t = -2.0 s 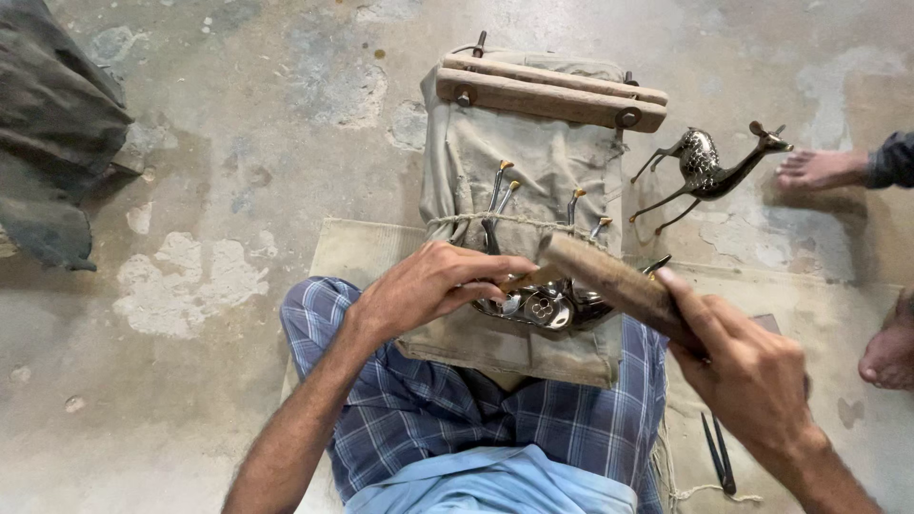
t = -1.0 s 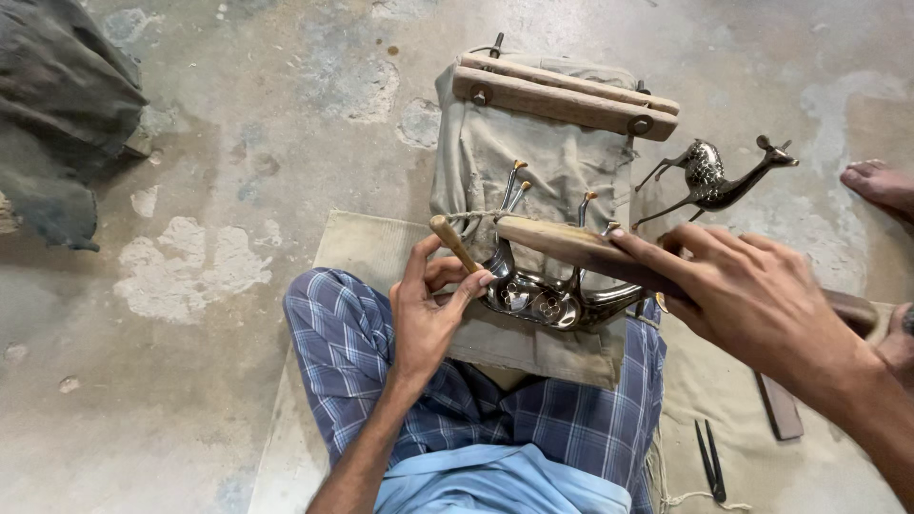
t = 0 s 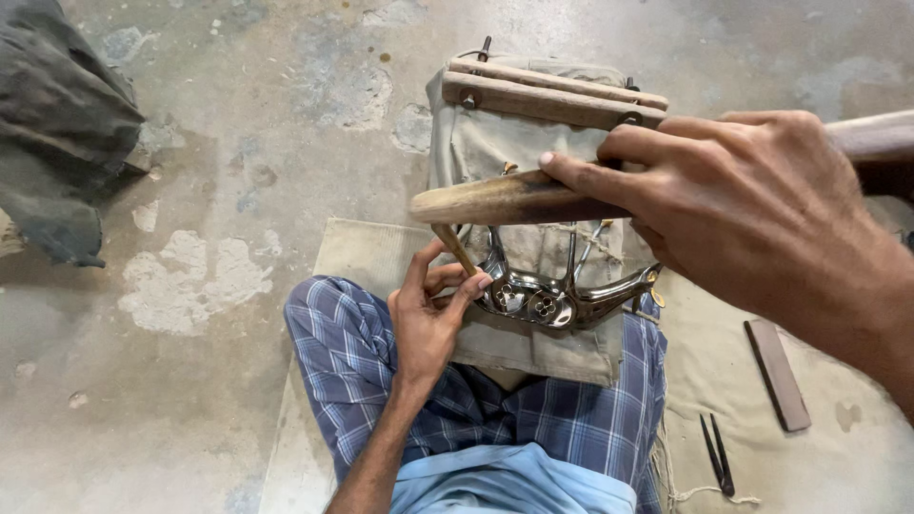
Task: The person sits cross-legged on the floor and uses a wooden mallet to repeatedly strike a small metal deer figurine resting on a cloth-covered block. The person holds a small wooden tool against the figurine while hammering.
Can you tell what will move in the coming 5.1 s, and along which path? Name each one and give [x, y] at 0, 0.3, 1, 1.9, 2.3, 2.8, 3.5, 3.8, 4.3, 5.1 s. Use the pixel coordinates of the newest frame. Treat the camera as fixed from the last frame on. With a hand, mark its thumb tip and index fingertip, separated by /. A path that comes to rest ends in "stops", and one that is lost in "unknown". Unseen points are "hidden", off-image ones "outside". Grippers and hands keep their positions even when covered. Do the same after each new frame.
long wooden mallet stick: [643, 181] [647, 184] [659, 210] [685, 283] [688, 323] [672, 288] [628, 197] [623, 197] [683, 295] [646, 361]
small wooden-handled chisel: [460, 253] [469, 248] [499, 248] [524, 270] [536, 293] [447, 257] [437, 278] [439, 272] [546, 267] [559, 285]
left hand: [483, 279]/[455, 237] [487, 277]/[465, 233] [497, 283]/[493, 234] [505, 297]/[521, 252] [504, 310]/[542, 283] [469, 286]/[445, 248] [468, 291]/[437, 269] [469, 290]/[436, 267] [515, 297]/[542, 260] [522, 303]/[565, 273]
right hand: [629, 191]/[560, 159] [639, 224]/[593, 155] [670, 265]/[649, 188] [686, 307]/[667, 253] [678, 336]/[688, 302] [680, 320]/[675, 255] [580, 212]/[528, 175] [590, 229]/[516, 184] [675, 342]/[687, 283] [633, 396]/[679, 338]

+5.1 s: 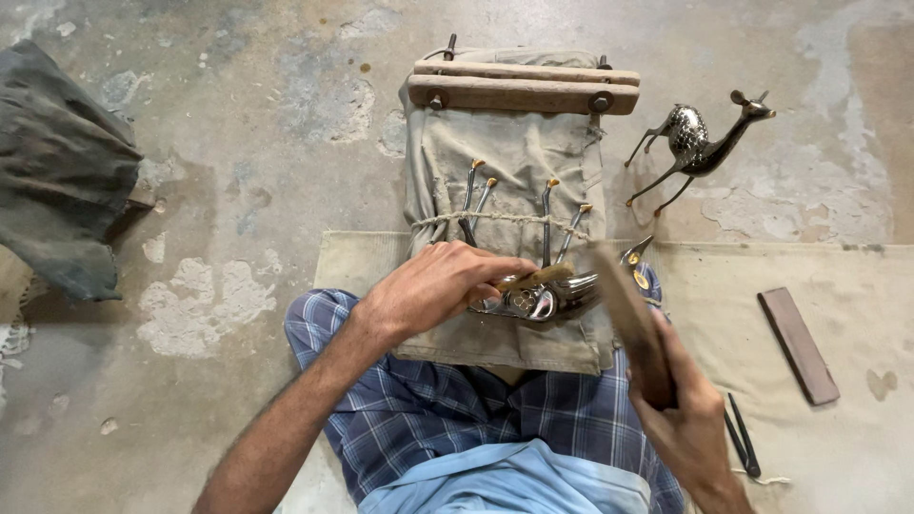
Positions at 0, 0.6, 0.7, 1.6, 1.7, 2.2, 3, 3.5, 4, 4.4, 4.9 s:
long wooden mallet stick: [641, 347] [648, 323] [640, 311] [621, 247] [614, 243] [627, 229] [657, 227] [675, 247] [686, 275] [664, 310] [646, 295]
small wooden-handled chisel: [531, 280] [478, 258] [457, 257] [445, 280] [445, 281] [451, 267] [489, 251] [500, 264] [503, 272] [515, 282] [418, 280]
left hand: [495, 303]/[536, 267] [480, 282]/[480, 239] [473, 284]/[455, 243] [461, 288]/[436, 266] [461, 285]/[437, 268] [464, 282]/[439, 246] [482, 284]/[483, 233] [485, 295]/[501, 244] [485, 303]/[507, 257] [486, 311]/[520, 272] [442, 299]/[416, 276]
right hand: [633, 385]/[673, 320] [638, 367]/[661, 292] [649, 361]/[658, 282] [615, 258]/[543, 221] [609, 252]/[541, 218] [616, 254]/[564, 200] [648, 283]/[651, 197] [658, 301]/[683, 217] [662, 324]/[690, 247] [651, 336]/[680, 283] [656, 333]/[648, 266]

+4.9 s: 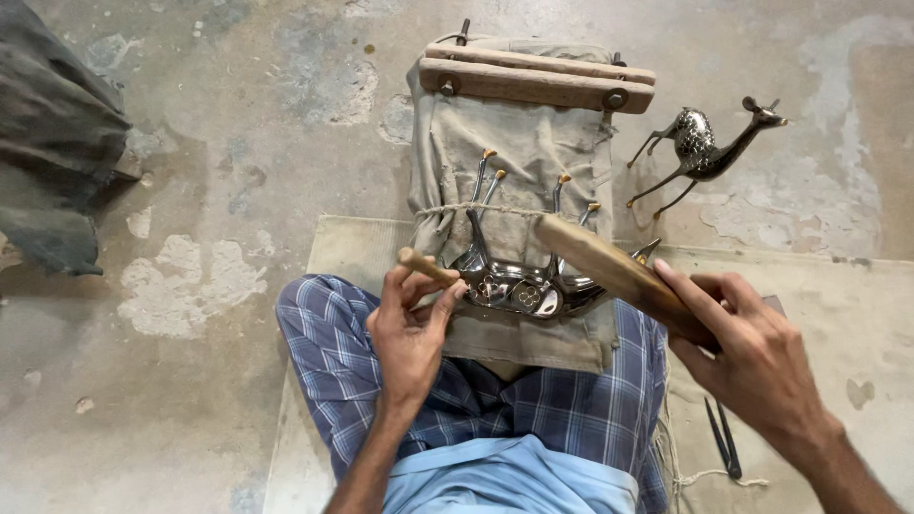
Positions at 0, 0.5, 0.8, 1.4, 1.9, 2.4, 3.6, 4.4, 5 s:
long wooden mallet stick: [661, 298] [589, 230] [492, 258] [706, 262] [647, 344] [674, 333] [655, 307] [614, 214] [650, 214]
small wooden-handled chisel: [433, 270] [423, 287] [450, 273] [506, 245] [549, 259] [553, 265] [475, 258] [467, 258] [492, 248]
left hand: [457, 290]/[432, 265] [457, 296]/[427, 282] [454, 301]/[422, 283] [509, 281]/[506, 223] [520, 289]/[550, 252] [509, 273]/[554, 248] [492, 279]/[470, 243] [486, 276]/[456, 245] [496, 276]/[484, 229]
right hand: [668, 337]/[667, 269] [618, 256]/[574, 200] [541, 267]/[453, 240] [673, 321]/[714, 268] [640, 377]/[657, 307] [646, 372]/[690, 304] [663, 336]/[648, 269] [642, 255]/[605, 185] [678, 254]/[663, 168]

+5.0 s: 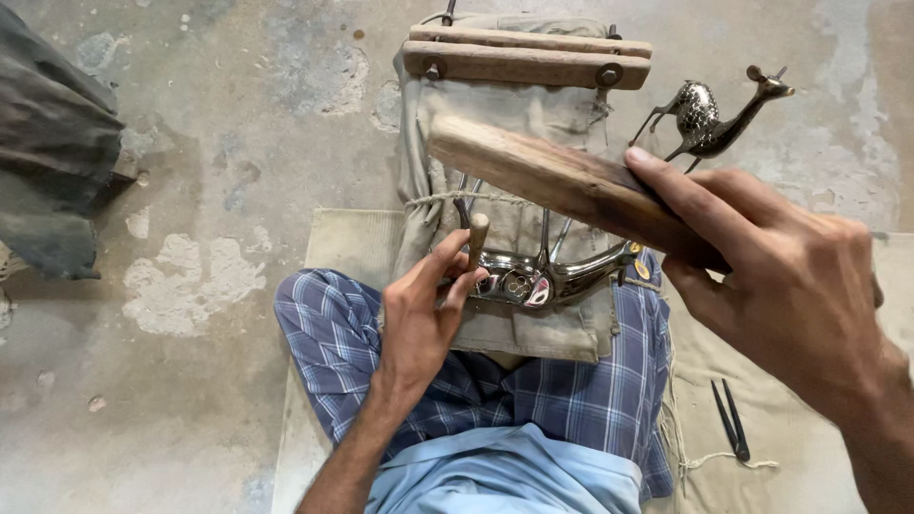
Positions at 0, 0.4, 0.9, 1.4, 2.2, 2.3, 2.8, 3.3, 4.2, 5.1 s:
long wooden mallet stick: [636, 210] [645, 221] [656, 270] [659, 283] [678, 306] [660, 316] [658, 292] [657, 266] [607, 300] [688, 289]
small wooden-handled chisel: [476, 247] [481, 245] [513, 243] [519, 251] [529, 265] [525, 267] [427, 278] [426, 287] [411, 291] [524, 259]
left hand: [481, 276]/[466, 227] [486, 275]/[473, 227] [503, 277]/[509, 227] [497, 286]/[518, 235] [493, 292]/[529, 255] [489, 291]/[528, 254] [448, 295]/[410, 257] [452, 293]/[426, 272] [454, 310]/[411, 281] [495, 295]/[524, 248]
right hand: [666, 251]/[647, 162] [661, 274]/[637, 199] [656, 307]/[662, 218] [656, 320]/[665, 236] [651, 356]/[677, 281] [654, 359]/[683, 285] [666, 344]/[672, 264] [654, 286]/[603, 228] [605, 306]/[536, 287] [678, 329]/[706, 259]

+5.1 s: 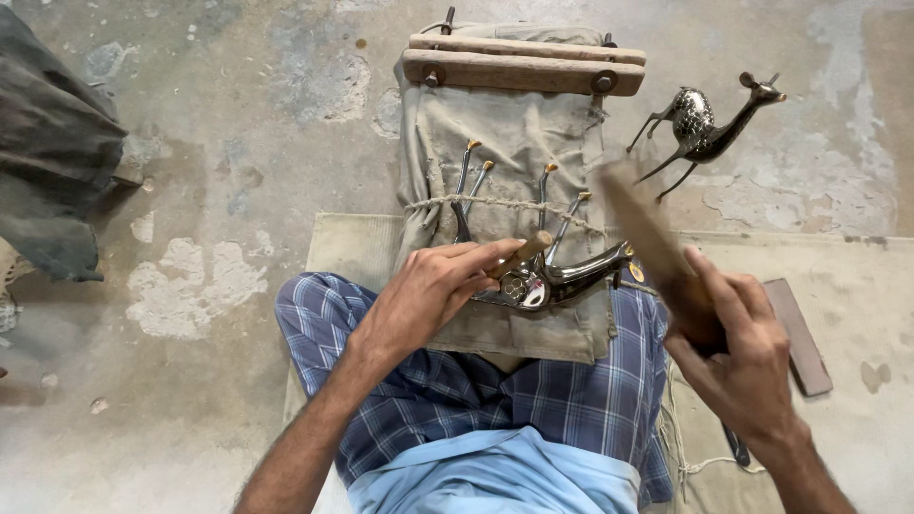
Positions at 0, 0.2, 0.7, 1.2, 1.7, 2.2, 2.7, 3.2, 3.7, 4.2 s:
long wooden mallet stick: [680, 286] [666, 295] [682, 291] [683, 278] [654, 282] [585, 185] [584, 173] [607, 204] [652, 228] [678, 262]
small wooden-handled chisel: [517, 257] [521, 264] [525, 259] [513, 245] [446, 248] [434, 253] [444, 249] [450, 255] [476, 257] [503, 264]
left hand: [489, 293]/[516, 247] [495, 295]/[525, 251] [481, 282]/[521, 241] [483, 281]/[505, 234] [467, 275]/[433, 231] [458, 277]/[422, 238] [463, 278]/[433, 234] [467, 280]/[435, 238] [478, 287]/[467, 235] [485, 292]/[501, 246]
right hand: [671, 326]/[697, 256] [670, 332]/[692, 265] [659, 328]/[698, 258] [653, 330]/[674, 255] [653, 317]/[634, 244] [620, 237]/[574, 144] [605, 213]/[545, 137] [636, 246]/[574, 158] [672, 282]/[647, 206] [679, 313]/[673, 255]

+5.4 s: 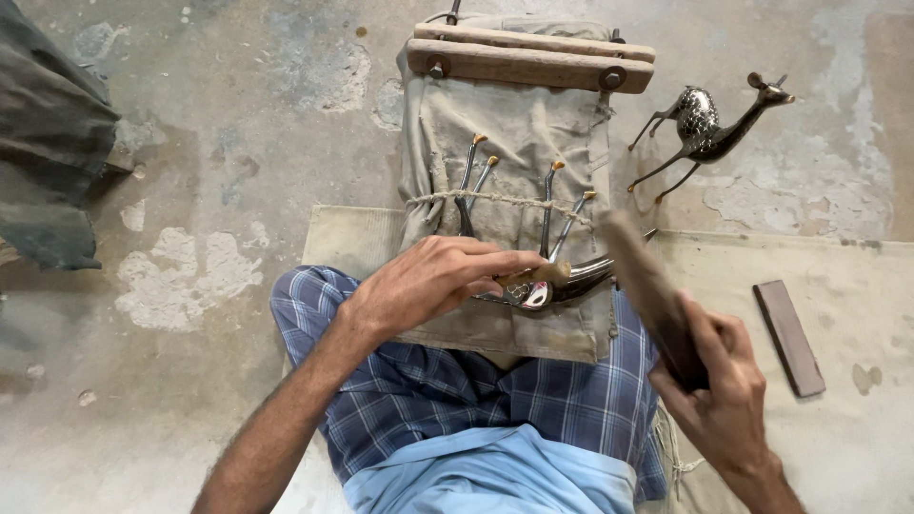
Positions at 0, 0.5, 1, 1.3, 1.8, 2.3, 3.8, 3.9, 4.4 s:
long wooden mallet stick: [665, 323] [686, 345] [671, 323] [650, 323] [747, 355] [682, 304] [687, 187] [656, 229] [662, 236]
small wooden-handled chisel: [533, 274] [544, 277] [538, 270] [540, 262] [470, 230] [501, 255] [477, 247] [474, 248] [457, 240]
left hand: [496, 302]/[543, 267] [495, 293]/[548, 257] [483, 286]/[537, 254] [483, 280]/[531, 245] [479, 270]/[469, 210] [488, 282]/[499, 233] [482, 276]/[470, 230] [480, 275]/[466, 230] [477, 270]/[450, 224]
right hand: [658, 361]/[692, 295] [657, 366]/[706, 308] [649, 374]/[677, 299] [649, 369]/[678, 290] [651, 382]/[678, 349] [667, 348]/[698, 290] [694, 261]/[679, 162] [697, 262]/[646, 181] [685, 266]/[634, 204]

